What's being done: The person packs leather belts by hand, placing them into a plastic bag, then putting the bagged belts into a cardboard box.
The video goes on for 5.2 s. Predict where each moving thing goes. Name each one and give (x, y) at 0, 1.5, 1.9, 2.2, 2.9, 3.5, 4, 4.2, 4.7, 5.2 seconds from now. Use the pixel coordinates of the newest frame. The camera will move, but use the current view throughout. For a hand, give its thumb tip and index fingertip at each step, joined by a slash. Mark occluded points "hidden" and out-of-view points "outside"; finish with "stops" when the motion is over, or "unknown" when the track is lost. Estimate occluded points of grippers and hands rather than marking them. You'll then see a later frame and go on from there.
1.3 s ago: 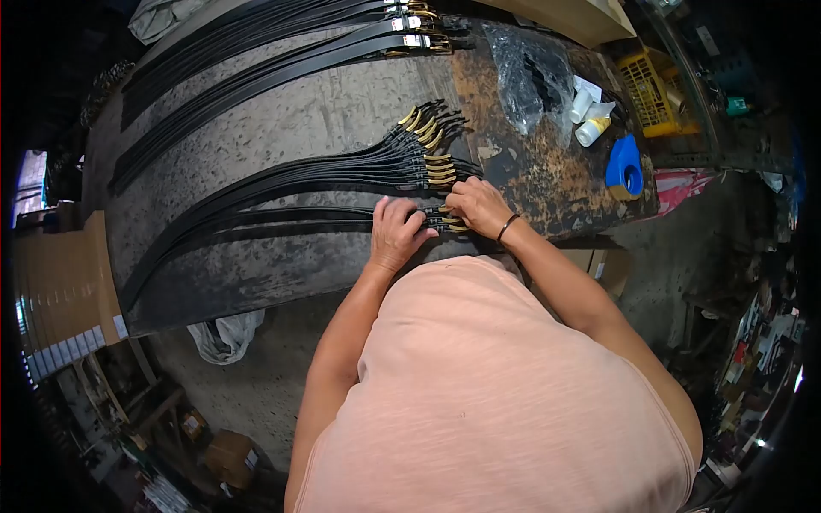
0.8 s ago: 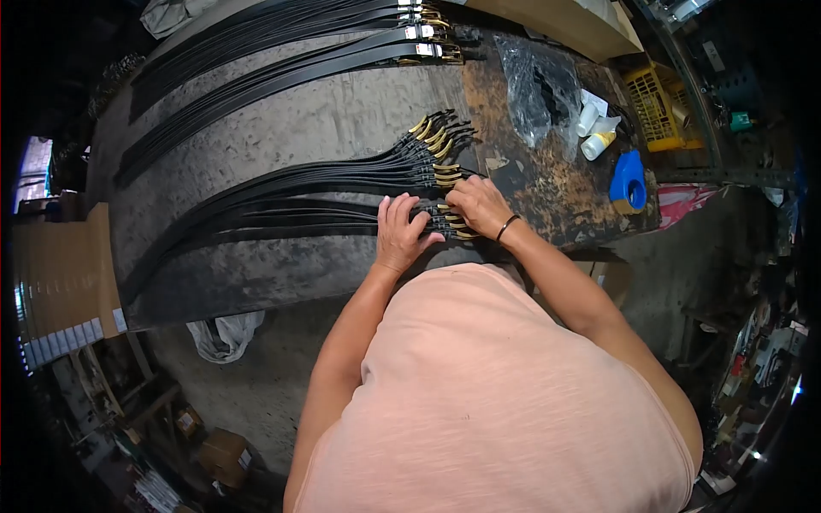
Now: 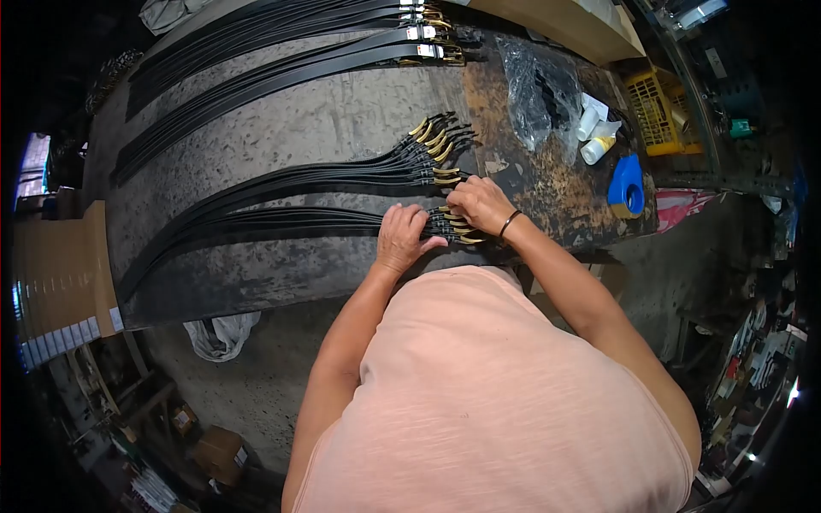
bundle of black belts with gold buckles: (362, 222) (350, 210) (351, 212) (362, 212) (356, 208) (354, 206) (353, 200) stops
left hand: (443, 245)/(425, 214) (435, 239)/(412, 193) (434, 238)/(412, 192) (445, 236)/(422, 188) (434, 234)/(419, 189) (432, 232)/(415, 183) (432, 231)/(408, 177) stops
right hand: (456, 207)/(455, 205) (441, 167)/(439, 162) (434, 186)/(433, 185) (449, 191)/(444, 188) (447, 179)/(443, 176) (439, 171)/(438, 170) (432, 150)/(426, 148) (430, 167)/(428, 164) (424, 155)/(425, 151) (426, 156)/(419, 146)

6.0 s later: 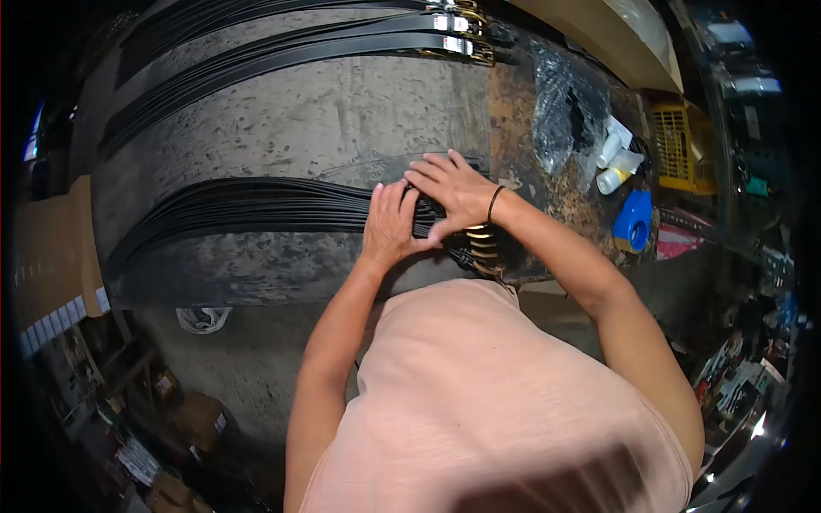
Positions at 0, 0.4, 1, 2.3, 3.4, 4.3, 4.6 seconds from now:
bundle of black belts with gold buckles: (349, 209) (344, 209) (343, 219) (307, 219) (196, 247) (186, 279) (190, 206)
left hand: (436, 244)/(415, 187) (420, 238)/(406, 174) (422, 237)/(404, 178) (414, 236)/(408, 187) (128, 245)/(118, 265) (201, 117)/(197, 69) (311, 152)/(315, 117)
right hand: (439, 226)/(414, 178) (446, 247)/(421, 191) (497, 265)/(543, 209) (423, 267)/(425, 196) (400, 226)/(385, 192) (308, 274)/(290, 259) (303, 276)/(288, 258)

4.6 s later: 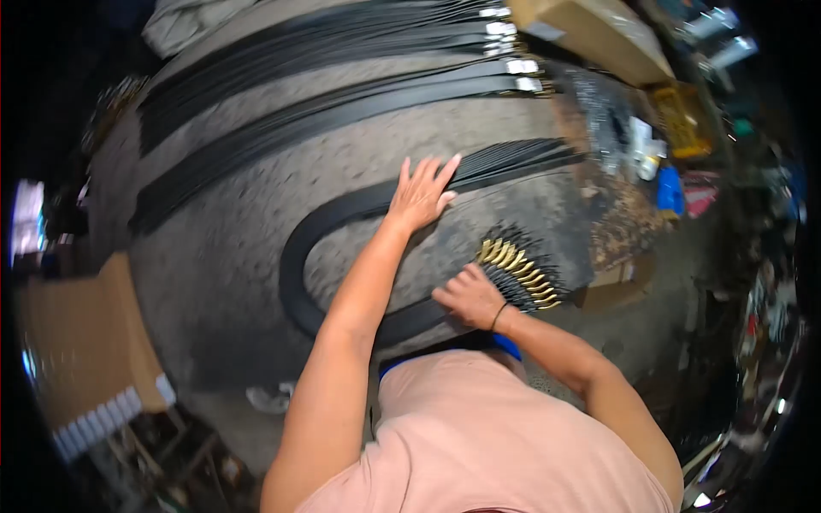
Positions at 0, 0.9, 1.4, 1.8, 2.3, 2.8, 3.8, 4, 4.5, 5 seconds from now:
bundle of black belts with gold buckles: (308, 263) (298, 280) (298, 297) (306, 286) (286, 331) hidden hidden hidden hidden (743, 377)
clear plastic bag: (625, 23) (625, 23) (625, 23) (625, 23) (625, 23) (625, 23) (625, 23) (625, 23) (710, 68) (499, 253)
left hand: (442, 190)/(446, 157) (319, 319)/(276, 294) (317, 320)/(274, 296) (277, 316)/(245, 307) (267, 414)/(257, 395) (390, 350)/(363, 336) (652, 66)/(650, 53) (646, 42)/(643, 28) (728, 83)/(715, 83) (497, 309)/(462, 277)
right hand: (454, 310)/(439, 295) (321, 309)/(305, 301) (328, 315)/(279, 286) (328, 316)/(283, 290) (324, 340)/(261, 309) unknown

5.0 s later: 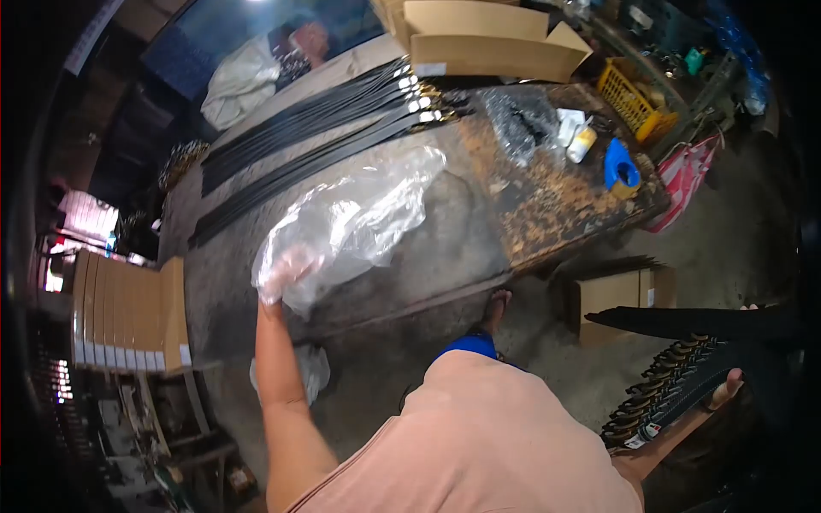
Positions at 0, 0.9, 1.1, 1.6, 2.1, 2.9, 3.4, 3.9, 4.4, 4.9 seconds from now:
bundle of black belts with gold buckles: (725, 346) (512, 342) (443, 317) (342, 347) (297, 355) (431, 436) (405, 330) (388, 280) (515, 295) (529, 466)
clear plastic bag: (349, 224) (292, 260) (303, 284) (284, 373) (212, 323) (622, 356) (379, 383) (313, 420) (470, 434) (587, 270)
left hand: (316, 245)/(318, 236) (309, 225)/(310, 233) (303, 238)/(306, 246) (249, 323)/(249, 316) (321, 447)/(322, 443) (307, 298)/(340, 275) (258, 400)/(300, 408) (278, 429)/(312, 431) (317, 440)/(349, 435) (355, 193)/(368, 184)
right hand: (702, 420)/(719, 329) (461, 392)/(487, 308) (415, 379)/(421, 316) (341, 381)/(330, 332) (298, 388)/(287, 322) (326, 419)/(316, 384) (390, 439)/(410, 423) (413, 451)/(435, 444) (422, 450)/(441, 448) (374, 400)/(357, 379)

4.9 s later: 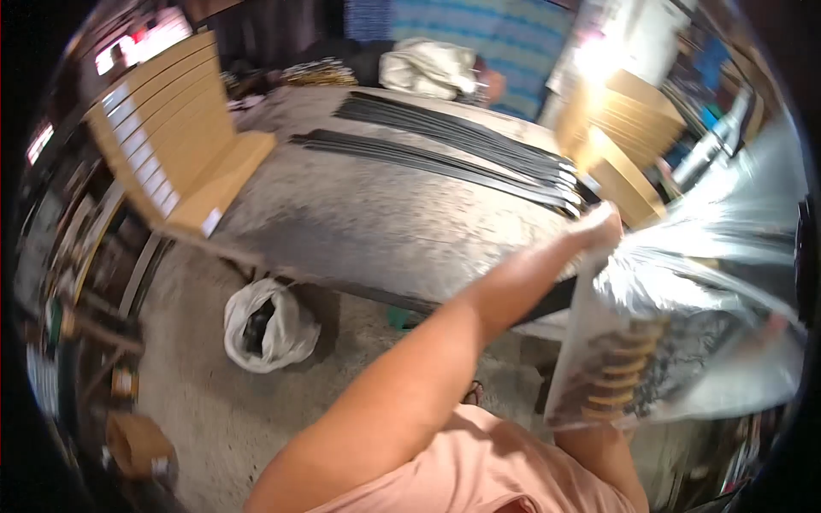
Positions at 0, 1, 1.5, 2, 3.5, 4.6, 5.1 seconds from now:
bundle of black belts with gold buckles: (706, 346) (703, 223) (476, 227) hidden (449, 234) (456, 242) (466, 240)
clear plastic bag: (693, 301) (678, 209) (461, 214) (439, 244) (465, 247) (473, 255) (454, 266)
left hand: (604, 218)/(608, 219) (641, 266)/(647, 261) (370, 216)/(395, 211) (361, 251)/(366, 254) (426, 214)/(411, 201) (515, 315)/(514, 316) (551, 248)/(550, 223)
right hand: (517, 371)/(542, 336) (535, 296)/(542, 265) (443, 251)/(437, 224) unknown

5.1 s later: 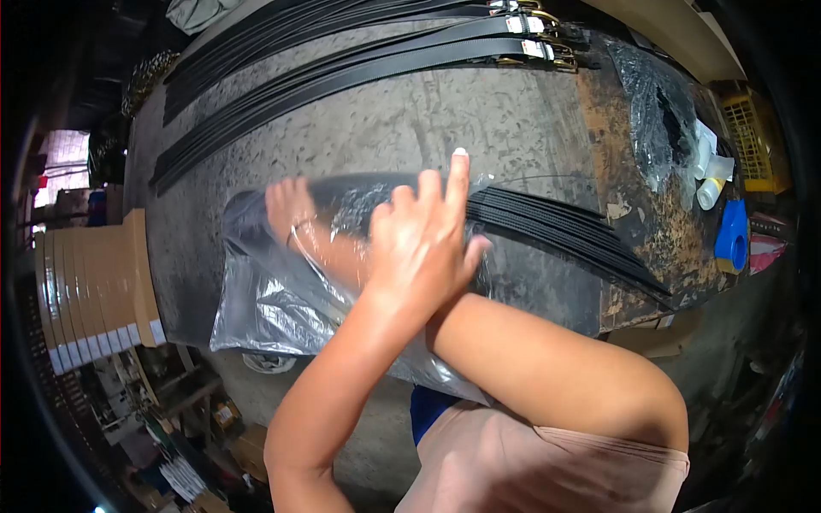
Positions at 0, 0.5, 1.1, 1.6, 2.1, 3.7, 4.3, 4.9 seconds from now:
bundle of black belts with gold buckles: (346, 212) (345, 224) (267, 218) (309, 221) (328, 212) (290, 212) (241, 287) (162, 243)
clear plastic bag: (340, 276) (353, 281) (297, 273) (316, 266) (329, 247) (308, 267) (248, 312) (169, 281)
open cardboard box: (680, 32) (680, 32) (680, 32) (680, 32) (680, 32) (97, 214) (117, 253) (108, 313)
left hand: (469, 243)/(451, 171) (313, 210)/(288, 164) (253, 232)/(247, 209) (271, 204)/(273, 193) outside (106, 298)/(99, 294) (171, 309)/(153, 283) unknown
right hand: (278, 208)/(276, 186) (281, 216)/(274, 185) (291, 239)/(279, 188) (292, 233)/(279, 190) (280, 211)/(280, 200) (292, 238)/(295, 180) (262, 304)/(220, 246) (192, 269)/(133, 178)

